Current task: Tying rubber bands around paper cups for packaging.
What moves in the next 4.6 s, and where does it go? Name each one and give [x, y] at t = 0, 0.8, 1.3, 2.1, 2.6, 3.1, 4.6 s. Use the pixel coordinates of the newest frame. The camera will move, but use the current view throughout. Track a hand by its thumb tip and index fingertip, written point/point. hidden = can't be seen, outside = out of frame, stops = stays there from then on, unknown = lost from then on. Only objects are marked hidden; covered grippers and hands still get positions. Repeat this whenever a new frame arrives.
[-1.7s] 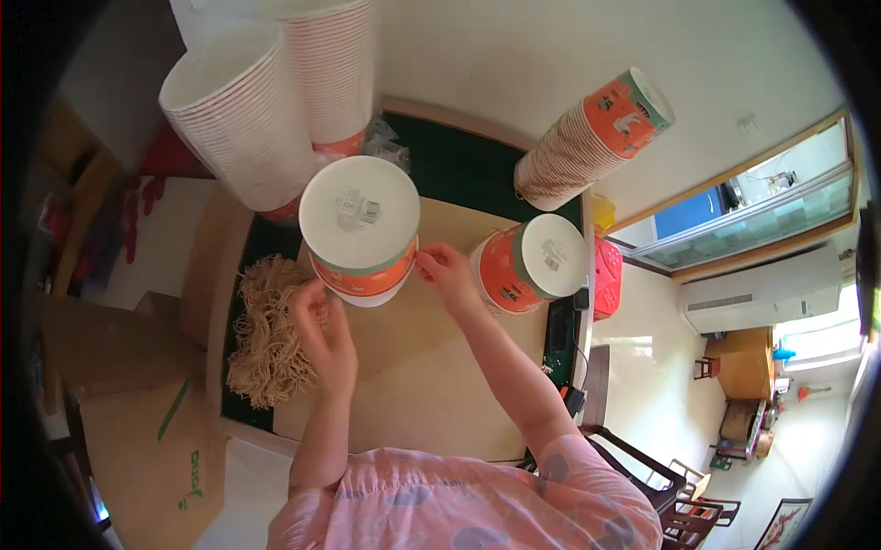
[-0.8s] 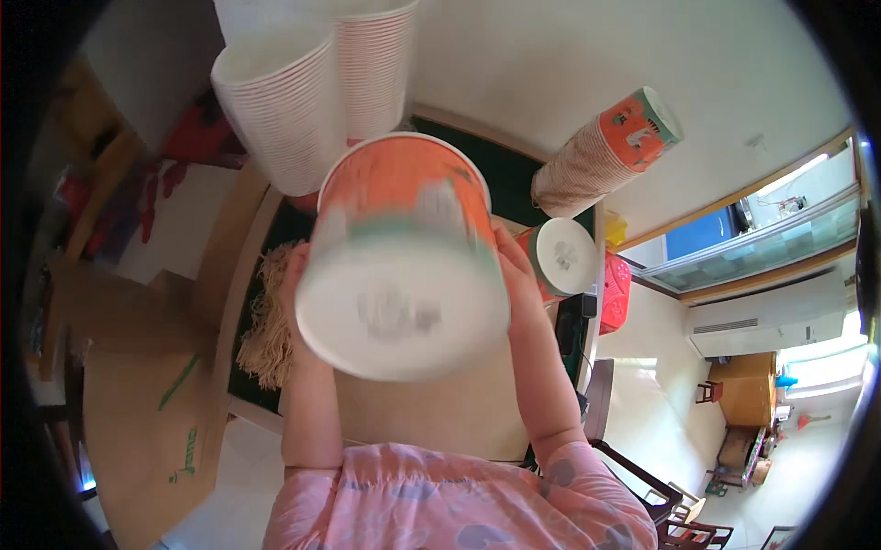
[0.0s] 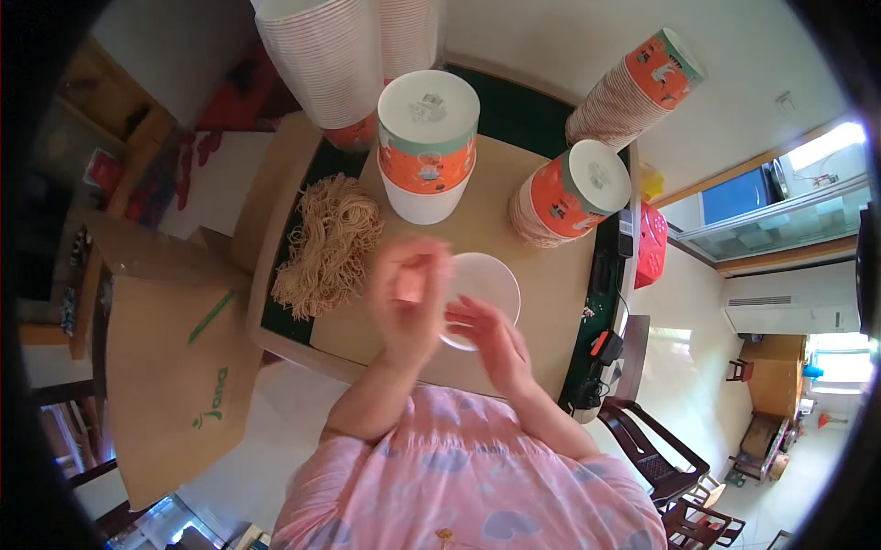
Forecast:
orange and green paper cup: [478, 297] [478, 297] [478, 297] [478, 297] [478, 297] [478, 297] [459, 333]
thin beige string: hidden [371, 262] [412, 362] [420, 321] [404, 262] [396, 243] [514, 336]
left hand: [439, 262]/[431, 244] [378, 268]/[379, 264] [455, 419]/[457, 414] [407, 324]/[409, 310] [400, 275]/[397, 263] [387, 263]/[385, 254] [453, 333]/[459, 324]
right hand: [484, 324]/[462, 311] [481, 389]/[457, 379] [472, 384]/[457, 371] [439, 293]/[435, 292] [414, 260]/[413, 256] [420, 249]/[417, 249] [483, 337]/[482, 336]

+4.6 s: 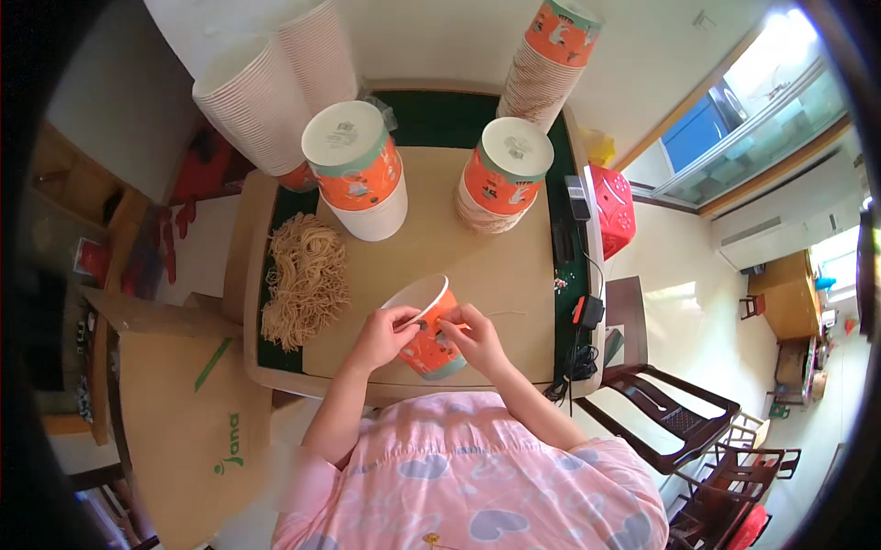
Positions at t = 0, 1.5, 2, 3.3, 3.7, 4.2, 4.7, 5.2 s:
orange and green paper cup: [425, 327] [419, 288] [417, 285] [367, 322] stops
thin beige string: [475, 318] [470, 321] [468, 319] [474, 307] [474, 306] [471, 298] [472, 296] [475, 303]
left hand: [418, 327]/[422, 319] [425, 299]/[431, 281] [434, 302]/[437, 286] [458, 301]/[457, 305] [461, 304]/[462, 300] [468, 308]/[465, 296] [458, 304]/[460, 296] [478, 310]/[477, 306]
right hand: [445, 325]/[445, 325] [445, 304]/[450, 299] [446, 301]/[448, 295] [483, 302]/[479, 294] [472, 305]/[463, 287] [474, 307]/[471, 288] [472, 306]/[473, 289] [479, 300]/[484, 286]

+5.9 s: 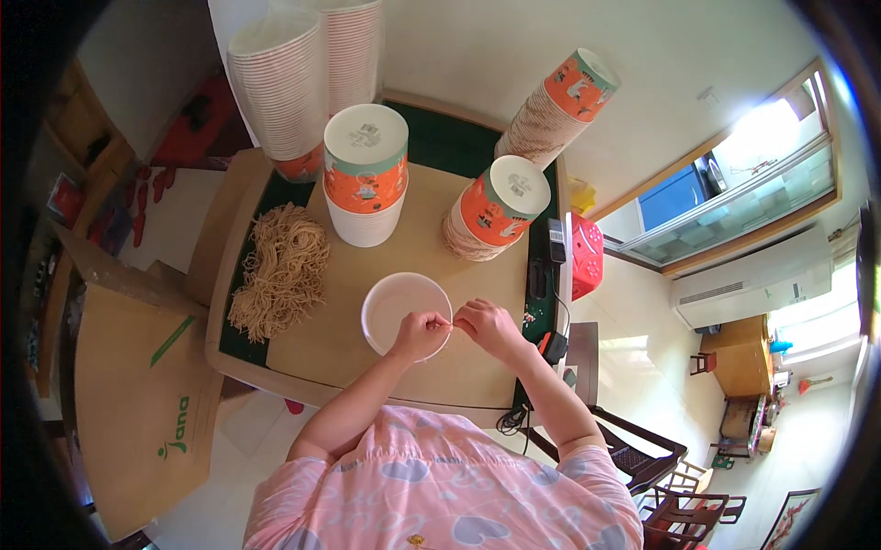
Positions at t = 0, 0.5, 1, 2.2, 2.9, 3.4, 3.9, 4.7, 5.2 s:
thin beige string: [453, 324] [453, 323] [437, 336] [440, 336] [436, 335] [433, 335] [428, 335] stops
left hand: [448, 327]/[446, 327] [446, 325]/[441, 326] [436, 327]/[434, 340] [437, 341]/[436, 339] [429, 334]/[427, 333] [427, 337]/[424, 339] [423, 337]/[422, 333] [422, 338]/[420, 333] [416, 330]/[416, 332]
right hand: [460, 323]/[462, 320] [460, 324]/[466, 325] [433, 350]/[432, 345] [441, 340]/[438, 338] [439, 336]/[436, 336] [436, 339]/[435, 337] stops

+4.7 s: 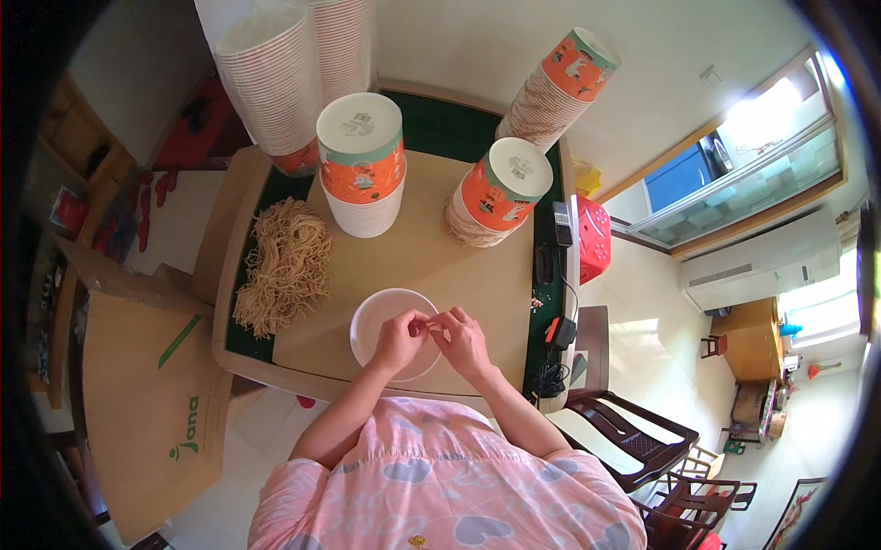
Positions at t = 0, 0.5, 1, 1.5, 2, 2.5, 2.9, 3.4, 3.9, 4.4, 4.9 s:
orange and green paper cup: [395, 333] [395, 333] [395, 333] [395, 333] [395, 333] [450, 311] [445, 298] [451, 309] [435, 286] [411, 287] [411, 289]
thin beige string: [428, 323] [428, 330] [429, 326] [437, 328] [451, 343] [426, 307] [410, 343] [449, 361] [470, 344] [424, 318] [424, 320]
left hand: [427, 327]/[425, 323] [420, 320]/[421, 322] [422, 319]/[419, 324] [432, 332]/[431, 335] [458, 363]/[453, 365] [417, 330]/[422, 309] [400, 325]/[414, 313] [435, 374]/[430, 374] [437, 331]/[448, 314] [421, 313]/[420, 301] [416, 317]/[419, 304]
right hand: [438, 328]/[438, 326] [437, 331]/[438, 329] [438, 330]/[439, 331] [441, 327]/[442, 324] [442, 331]/[445, 328] [453, 271]/[454, 264] [409, 384]/[402, 381] [485, 350]/[482, 343] [510, 341]/[515, 327] [462, 328]/[460, 317] [442, 323]/[441, 316]

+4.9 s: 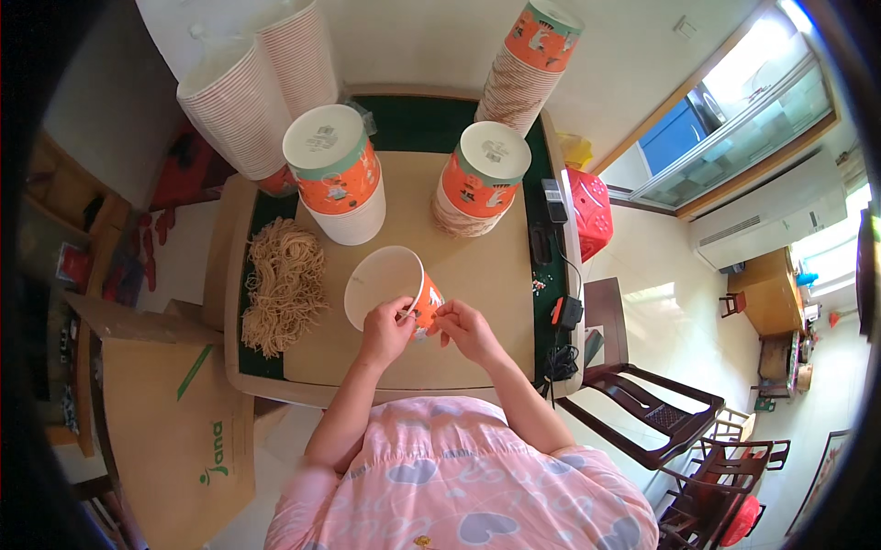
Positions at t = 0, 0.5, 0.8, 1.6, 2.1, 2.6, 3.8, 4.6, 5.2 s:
orange and green paper cup: [394, 291] [393, 293] [394, 293] [407, 304] [410, 310] stops
thin beige string: [420, 319] [401, 304] [400, 306] [450, 331] stops
left hand: [412, 317]/[413, 304] [416, 316]/[417, 301] [416, 317]/[419, 300] [453, 334]/[454, 319] [453, 333]/[449, 321] [450, 335]/[450, 317] [459, 327]/[456, 328] [451, 308]/[450, 328] [457, 314]/[450, 324]
right hand: [438, 320]/[437, 313] [438, 315]/[442, 314] [437, 316]/[441, 316] [470, 324]/[466, 315] [459, 330]/[457, 314] [461, 335]/[463, 320] [473, 324]/[473, 315] [455, 336]/[460, 332] [454, 335]/[459, 332]

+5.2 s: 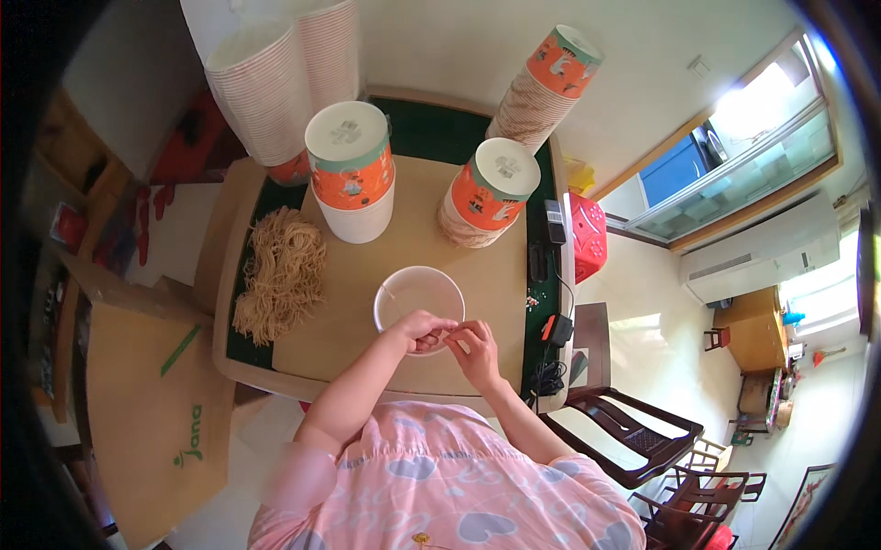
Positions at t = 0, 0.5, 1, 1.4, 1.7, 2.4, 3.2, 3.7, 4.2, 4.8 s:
left hand: [453, 321]/[446, 330] [453, 327]/[451, 330] [452, 340]/[451, 338] [450, 336]/[447, 335] [446, 331]/[444, 329] [441, 333]/[438, 332] [444, 336]/[443, 330] [438, 334]/[435, 328] stops

